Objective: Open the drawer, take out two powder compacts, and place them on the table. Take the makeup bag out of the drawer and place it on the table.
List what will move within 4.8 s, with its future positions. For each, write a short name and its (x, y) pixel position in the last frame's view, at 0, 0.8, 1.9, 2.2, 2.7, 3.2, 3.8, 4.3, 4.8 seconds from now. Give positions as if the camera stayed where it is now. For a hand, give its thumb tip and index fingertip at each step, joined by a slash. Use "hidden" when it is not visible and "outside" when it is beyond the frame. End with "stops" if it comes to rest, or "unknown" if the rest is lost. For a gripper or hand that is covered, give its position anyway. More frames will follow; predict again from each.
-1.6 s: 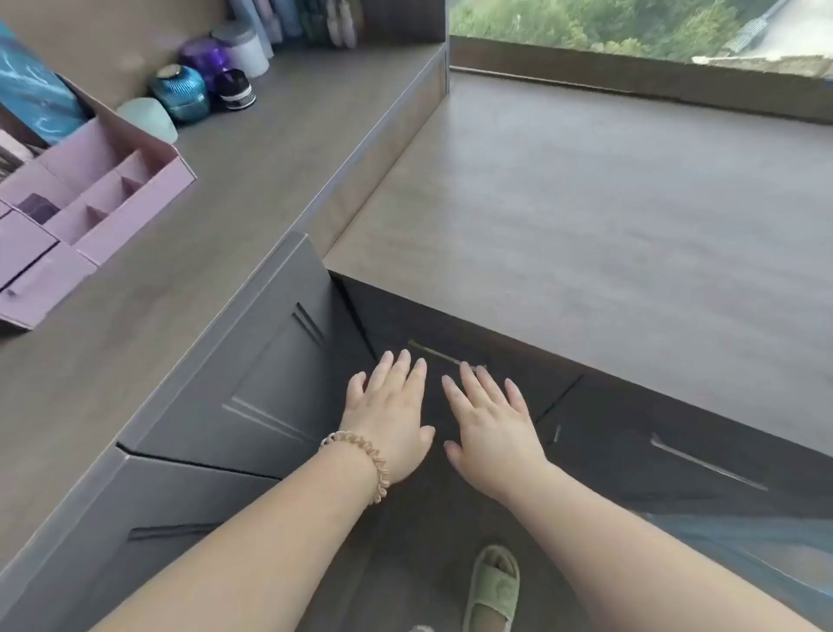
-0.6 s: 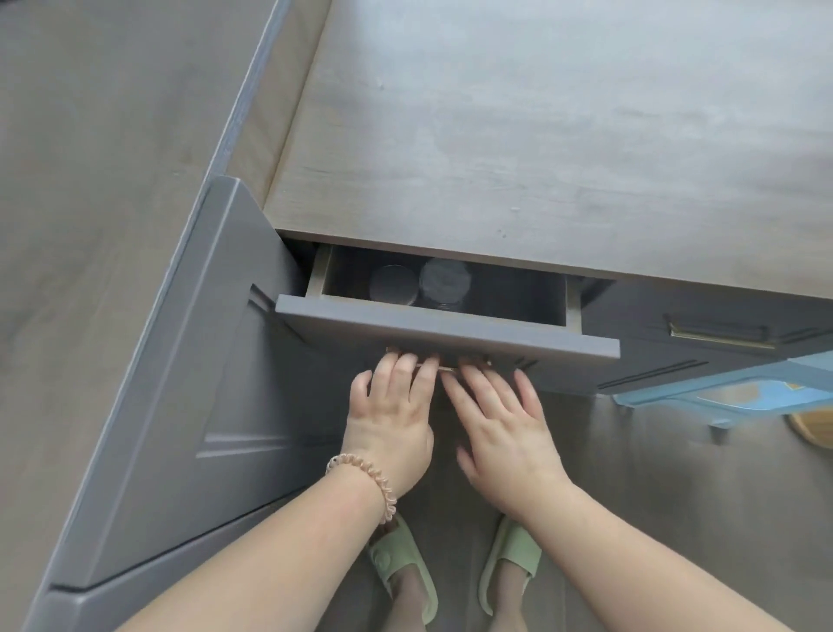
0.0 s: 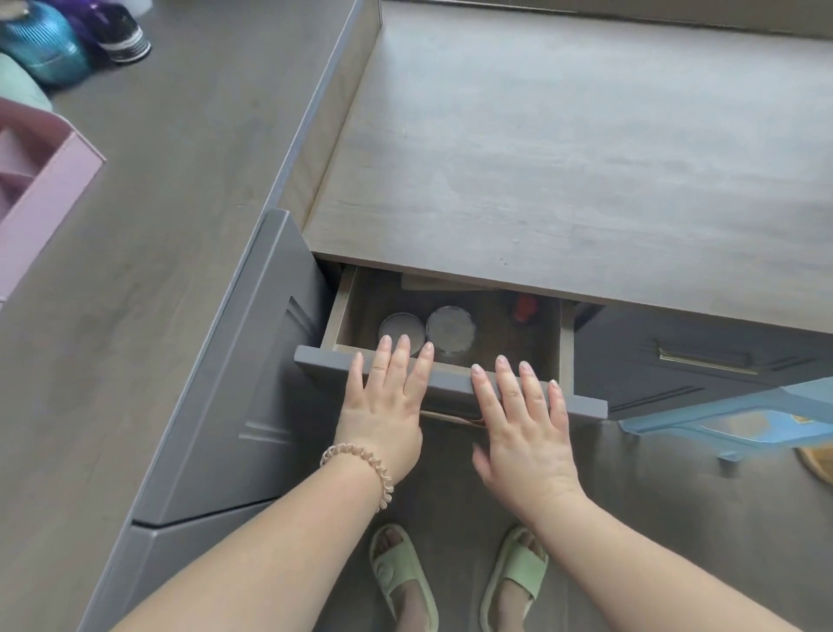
gray wooden drawer: (450, 354) (438, 401) (432, 397) stops
smooth silver powder compact: (401, 331) (401, 331) (408, 366) (410, 375) (696, 251) outside outside outside outside
patterned clear-lid powder compact: (450, 330) (450, 330) (434, 401) (463, 374) (779, 265) outside outside stops
left hand: (412, 401)/(424, 335) (391, 506)/(408, 431) (387, 395)/(392, 360) (414, 398)/(412, 331) (698, 291)/(689, 209) outside outside outside (648, 320)/(618, 279)
right hand: (481, 454)/(483, 373) (470, 551)/(470, 470) (446, 414)/(423, 369) (473, 407)/(454, 347) (748, 313)/(790, 225) outside outside outside (696, 332)/(677, 284)

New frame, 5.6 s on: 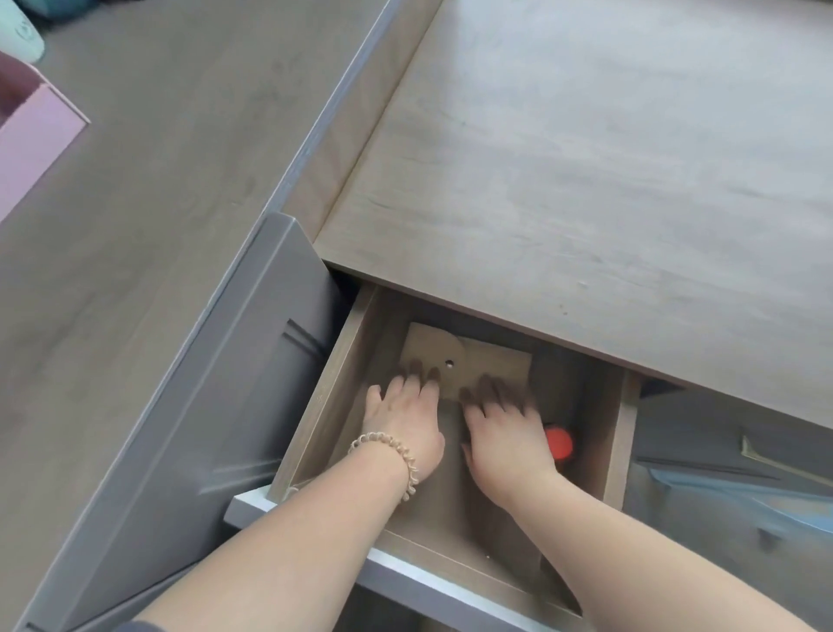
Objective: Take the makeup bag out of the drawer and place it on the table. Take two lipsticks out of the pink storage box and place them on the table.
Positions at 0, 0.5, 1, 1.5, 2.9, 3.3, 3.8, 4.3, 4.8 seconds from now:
beige makeup pouch: (466, 367) (438, 412) (549, 389) outside outside outside hidden hidden hidden
left hand: (429, 421)/(432, 374) (406, 469)/(431, 399) (545, 416)/(478, 321) outside outside outside unknown
right hand: (467, 445)/(467, 401) (480, 452)/(468, 396) (610, 441)/(614, 366) outside outside outside outside unknown

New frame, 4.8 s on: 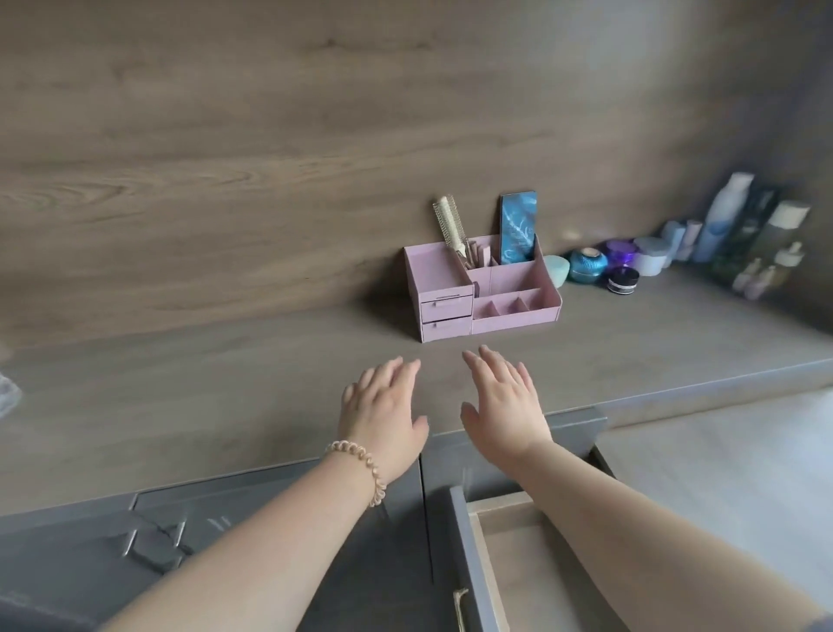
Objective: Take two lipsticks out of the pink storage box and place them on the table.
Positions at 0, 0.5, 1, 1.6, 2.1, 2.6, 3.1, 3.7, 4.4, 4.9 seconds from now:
small pink organizer drawer: (446, 327) (446, 327) (442, 331) (445, 343) (449, 353) stops
slim pink lipstick with white top: hidden hidden hidden (405, 294) (405, 294) (416, 298) (425, 301) (488, 288) hidden hidden
black lipstick with red bullet: hidden hidden hidden (420, 289) (420, 289) (433, 306) (432, 290) (501, 284) hidden hidden
left hand: (425, 408)/(416, 351) (411, 343)/(414, 292) (406, 329)/(424, 286) (406, 324)/(423, 285) (410, 334)/(424, 288) (446, 359)/(430, 349) (442, 346)/(439, 338) (512, 344)/(516, 320) outside unknown
right hand: (468, 396)/(467, 345) (447, 369)/(447, 327) (444, 351)/(441, 318) (458, 372)/(454, 359) (458, 380)/(460, 378) (461, 354)/(465, 343) (466, 346)/(472, 342) (527, 347)/(538, 335) outside unknown

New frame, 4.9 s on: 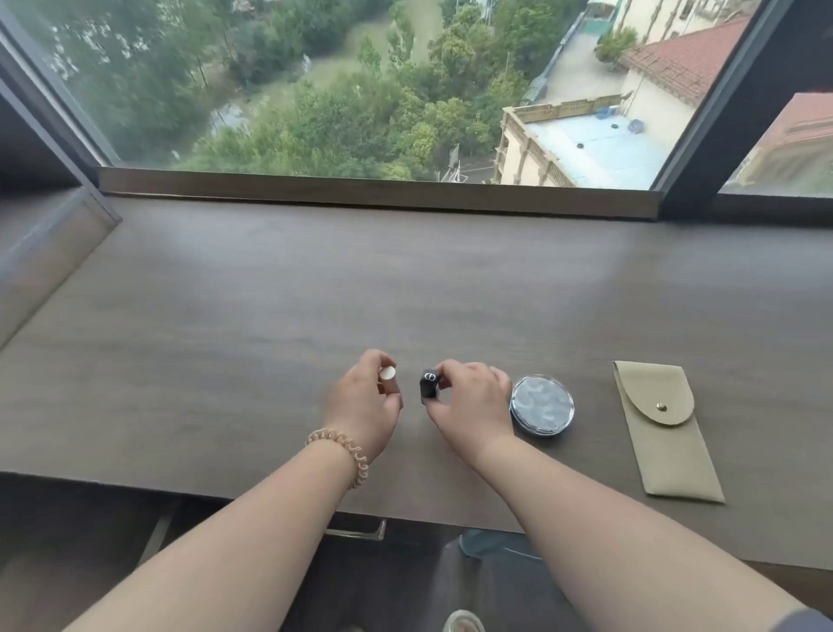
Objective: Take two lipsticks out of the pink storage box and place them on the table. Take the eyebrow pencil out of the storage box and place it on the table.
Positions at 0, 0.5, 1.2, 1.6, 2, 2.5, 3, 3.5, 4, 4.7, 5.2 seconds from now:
slim pink lipstick with white top: (389, 381) (420, 380) (425, 386) stops
left hand: (391, 393)/(394, 370) (423, 390)/(423, 370) (328, 366)/(318, 316) outside outside outside outside outside outside outside outside
right hand: (429, 380)/(431, 374) (443, 390)/(444, 380) (353, 349)/(360, 299) outside outside outside outside outside outside outside outside

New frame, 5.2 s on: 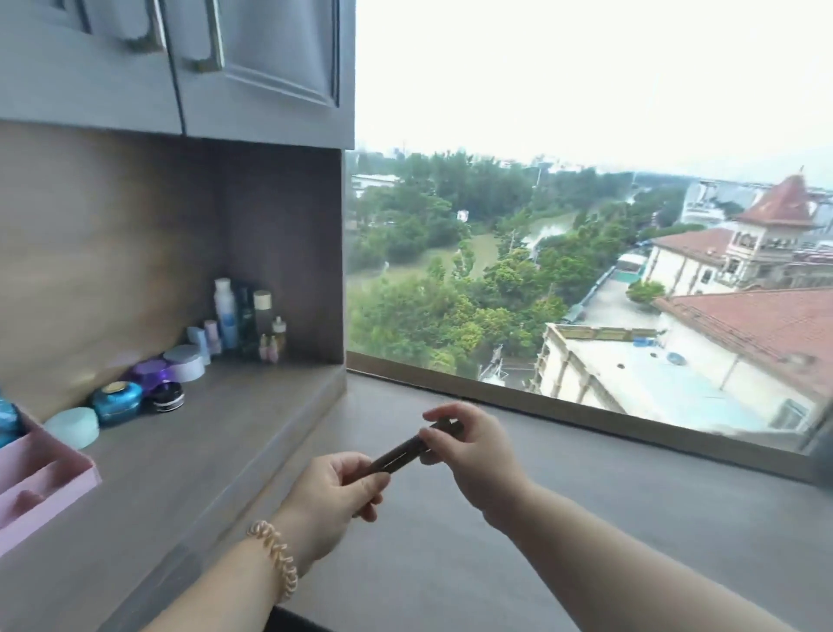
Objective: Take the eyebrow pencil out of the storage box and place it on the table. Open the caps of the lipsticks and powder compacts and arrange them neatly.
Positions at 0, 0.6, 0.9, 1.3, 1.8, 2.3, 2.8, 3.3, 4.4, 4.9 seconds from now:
black lipstick with red bullet: hidden outside outside outside outside outside outside outside outside (796, 578)
pair of brown eyebrow pencils: (404, 453) outside outside outside outside outside outside stops
left hand: (383, 484)/(384, 488) outside outside outside outside outside outside outside outside/(741, 598) (828, 559)/(807, 563)
right hand: (421, 434)/(422, 424) outside outside outside outside outside outside outside (761, 613)/(745, 593) (817, 603)/(806, 571)

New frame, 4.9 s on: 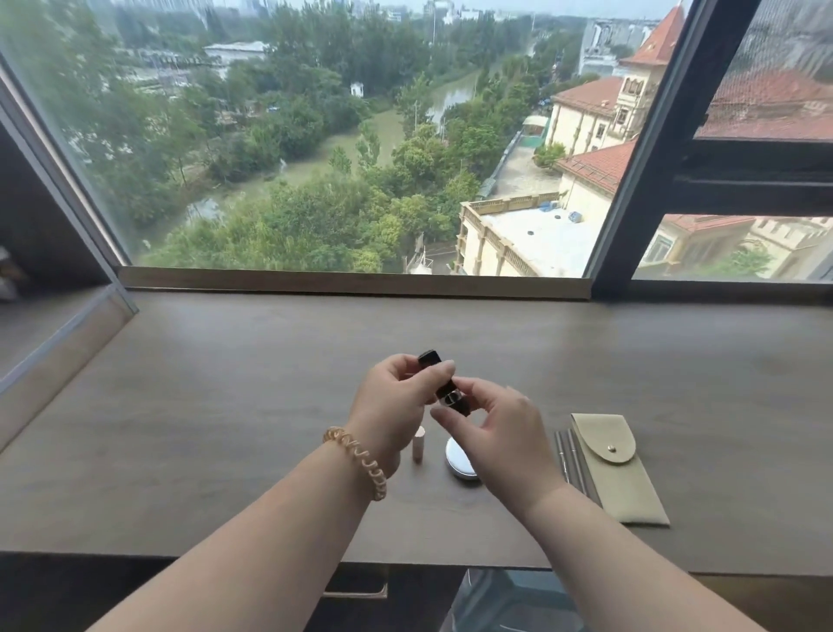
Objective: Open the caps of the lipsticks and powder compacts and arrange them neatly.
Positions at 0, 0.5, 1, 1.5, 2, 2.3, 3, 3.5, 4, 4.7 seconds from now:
slim pink lipstick with white top: (418, 444) (418, 444) (418, 444) (418, 444) (418, 444) (418, 444) (418, 444) (418, 444) (418, 444) (419, 408)
black lipstick with red bullet: (445, 386) (499, 420) (451, 412) (427, 427) (420, 437) (418, 460) (433, 456) stops
black lipstick cap: (431, 364) (259, 303) (401, 412) (390, 425) (388, 432) (390, 453) (392, 447) (410, 460) stops
left hand: (449, 364)/(442, 372) (251, 270)/(254, 283) (435, 411)/(430, 404) (430, 417)/(422, 414) (424, 428)/(424, 426) (421, 456)/(421, 454) (411, 458)/(406, 441) (424, 476)/(416, 458) (409, 443)/(418, 412) (431, 405)/(419, 406)
right hand: (432, 405)/(435, 380) (492, 435)/(488, 423) (437, 431)/(446, 410) (411, 446)/(420, 431) (409, 453)/(421, 407) (404, 482)/(416, 451) (425, 462)/(432, 449) (424, 467)/(433, 452) (442, 474)/(460, 432) (461, 401)/(455, 398)

